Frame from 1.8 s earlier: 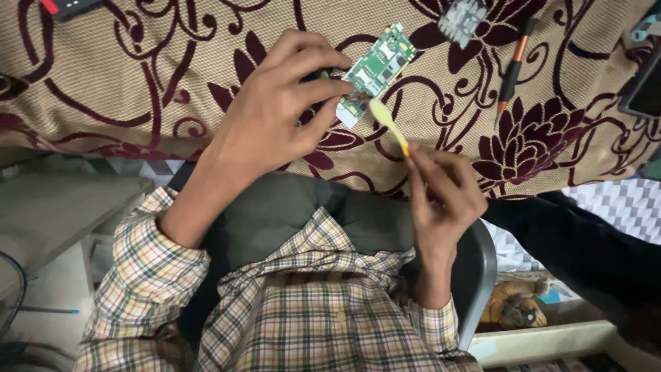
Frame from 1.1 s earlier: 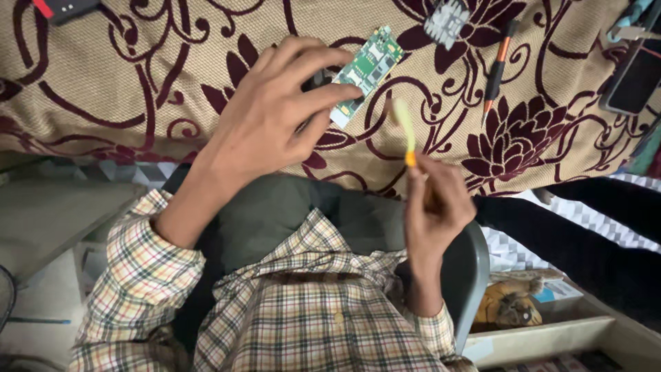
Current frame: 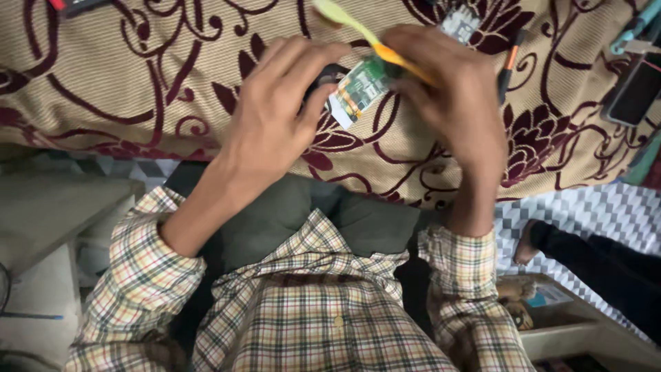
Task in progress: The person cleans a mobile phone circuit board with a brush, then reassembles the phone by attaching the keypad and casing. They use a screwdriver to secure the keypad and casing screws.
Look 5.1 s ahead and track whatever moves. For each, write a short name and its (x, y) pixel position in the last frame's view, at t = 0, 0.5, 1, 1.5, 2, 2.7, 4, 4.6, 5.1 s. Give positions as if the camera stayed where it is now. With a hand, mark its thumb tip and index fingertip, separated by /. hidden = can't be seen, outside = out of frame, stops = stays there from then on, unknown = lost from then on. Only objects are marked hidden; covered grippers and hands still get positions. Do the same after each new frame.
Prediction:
yellow-orange toothbrush: (384, 52) (402, 52) (415, 51) (425, 51) (426, 53) (433, 55) (421, 59) (420, 46) (412, 58)
phone circuit board with screen: (366, 85) (370, 72) (374, 73) (379, 70) (370, 72) (373, 71) (369, 73) (372, 73) (373, 65)
left hand: (331, 83)/(339, 50) (351, 98)/(367, 55) (326, 91)/(338, 13) (354, 94)/(339, 33) (369, 99)/(340, 45) (355, 87)/(369, 23) (353, 115)/(360, 34) (351, 74)/(347, 30) (355, 87)/(349, 29)
right hand: (393, 79)/(384, 35) (387, 90)/(400, 49) (387, 91)/(401, 51) (387, 91)/(402, 51) (384, 90)/(400, 54) (383, 94)/(401, 52) (379, 105)/(400, 56) (408, 64)/(410, 71) (388, 87)/(401, 60)

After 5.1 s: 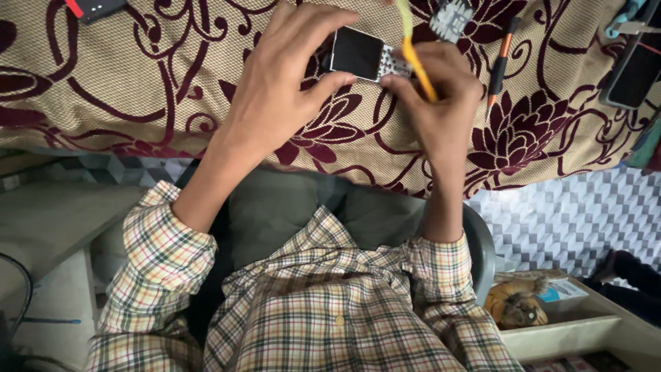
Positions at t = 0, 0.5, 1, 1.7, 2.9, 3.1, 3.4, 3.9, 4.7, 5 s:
yellow-orange toothbrush: (407, 44) (415, 38) (535, 2) outside stops
phone circuit board with screen: (370, 58) (383, 54) (354, 58) (350, 63) (300, 27) (299, 27) (309, 35) outside (384, 65) (397, 49)
black phone housing frame: hidden hidden hidden hidden outside outside outside (368, 76) stops
left hand: (352, 80)/(345, 22) (381, 77)/(391, 6) (357, 84)/(362, 27) (341, 96)/(345, 36) (287, 69)/outside (290, 61)/outside (303, 66)/outside outside (346, 50)/(370, 60) (343, 61)/(346, 5)
right hand: (385, 79)/(397, 53) (382, 78)/(397, 47) (520, 28)/outside outside outside outside (467, 3)/outside (393, 106)/(442, 22) (419, 53)/(430, 13) (433, 58)/(445, 19)

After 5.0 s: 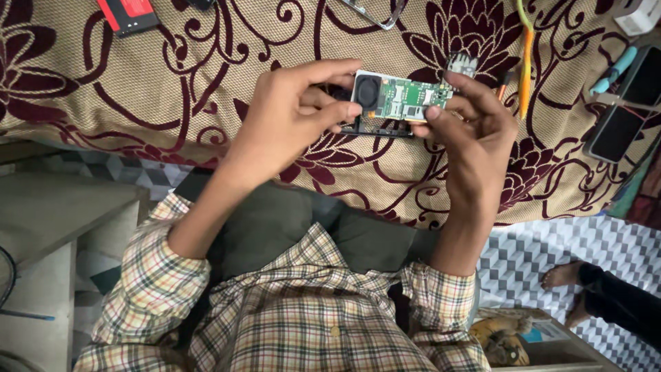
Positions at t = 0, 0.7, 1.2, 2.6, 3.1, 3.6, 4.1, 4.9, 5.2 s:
phone circuit board with screen: (403, 99) (399, 101) (388, 107) (383, 95) (387, 89) (388, 114) (391, 112) (394, 112) (387, 113)
black phone housing frame: (376, 122) (376, 122) (376, 122) (380, 103) (381, 101) (380, 113) (379, 112) (381, 109) (373, 111)
left hand: (354, 106)/(361, 57) (360, 113)/(349, 81) (363, 123)/(347, 92) (360, 109)/(350, 82) (356, 100)/(350, 82) (332, 101)/(348, 102) (333, 102)/(344, 86) (346, 127)/(342, 132) (345, 104)/(352, 89)
right hand: (434, 110)/(446, 77) (429, 108)/(440, 96) (430, 117)/(412, 110) (407, 123)/(409, 100) (419, 110)/(417, 95) (385, 151)/(413, 89) (375, 139)/(379, 92) (391, 137)/(389, 101) (386, 137)/(390, 109)

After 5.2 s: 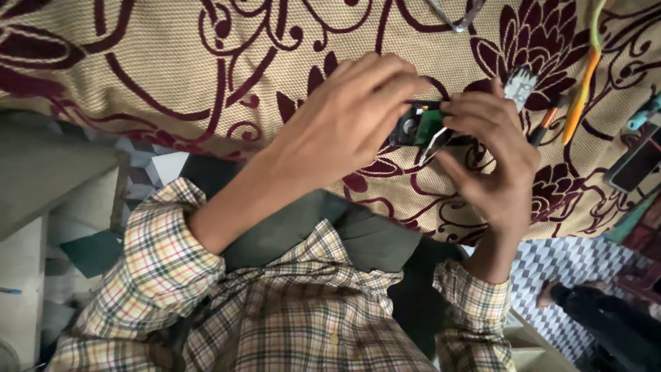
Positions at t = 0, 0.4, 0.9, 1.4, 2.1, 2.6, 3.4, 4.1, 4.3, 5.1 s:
phone circuit board with screen: (444, 128) (443, 127) (438, 129) (440, 128) (435, 134) (434, 146) (441, 144) (432, 146) stops
left hand: (402, 111)/(413, 94) (403, 111)/(415, 100) (386, 103)/(414, 99) (379, 103)/(404, 94) (395, 145)/(437, 94) (389, 137)/(427, 108) (412, 131)/(427, 118) (400, 120)/(419, 114) (398, 125)/(417, 117) (401, 124)/(422, 110)
right hand: (430, 149)/(446, 122) (430, 150)/(451, 123) (427, 149)/(443, 119) (419, 154)/(434, 109) (441, 148)/(471, 116) (453, 148)/(467, 136) (460, 150)/(470, 132) (480, 145)/(467, 135) (476, 147)/(465, 134) (472, 149)/(462, 135)

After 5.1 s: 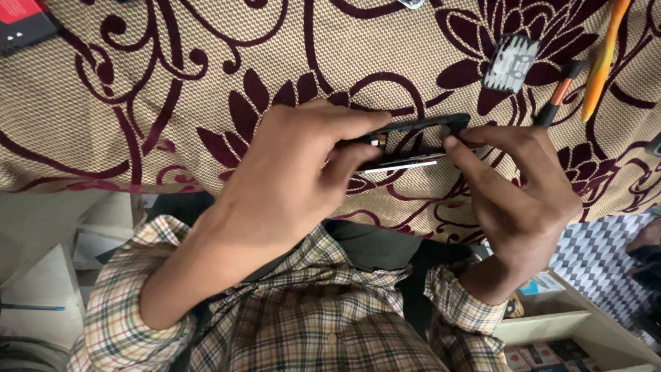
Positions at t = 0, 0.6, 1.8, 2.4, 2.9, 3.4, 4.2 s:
phone circuit board with screen: (411, 161) (405, 163) (393, 143) (400, 147) (400, 146) (397, 153) (384, 157)
black phone housing frame: (413, 138) (409, 139) (388, 143) (396, 145) (396, 146) (392, 152) (380, 157)
left hand: (365, 150)/(391, 128) (371, 139)/(392, 126) (350, 155)/(363, 125) (340, 172)/(372, 130) (364, 177)/(403, 130) (400, 184)/(415, 160) (391, 189)/(409, 153)
right hand: (471, 153)/(453, 142) (479, 156)/(450, 144) (413, 173)/(433, 117) (432, 160)/(471, 126) (427, 167)/(443, 155) (456, 174)/(478, 162) (422, 175)/(439, 153)

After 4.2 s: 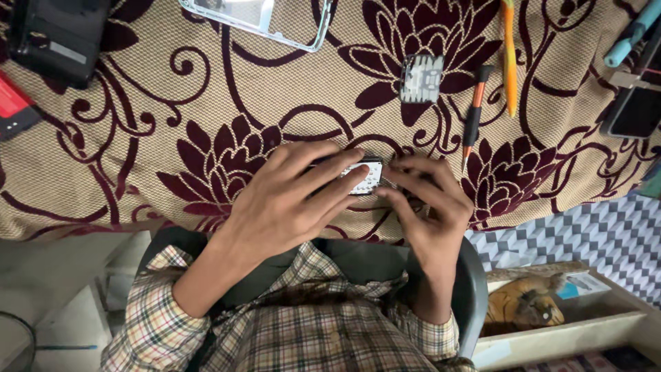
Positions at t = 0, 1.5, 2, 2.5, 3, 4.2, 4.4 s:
left hand: (354, 205)/(359, 170) (356, 213)/(357, 176) (345, 208)/(345, 171) (342, 207)/(345, 173) (345, 215)/(342, 177) (347, 212)/(353, 170) (349, 213)/(356, 163)
right hand: (382, 188)/(388, 165) (395, 169)/(397, 147) (396, 166)/(395, 147) (397, 164)/(396, 146) (388, 169)/(391, 151) (391, 191)/(402, 156) (390, 184)/(403, 152)

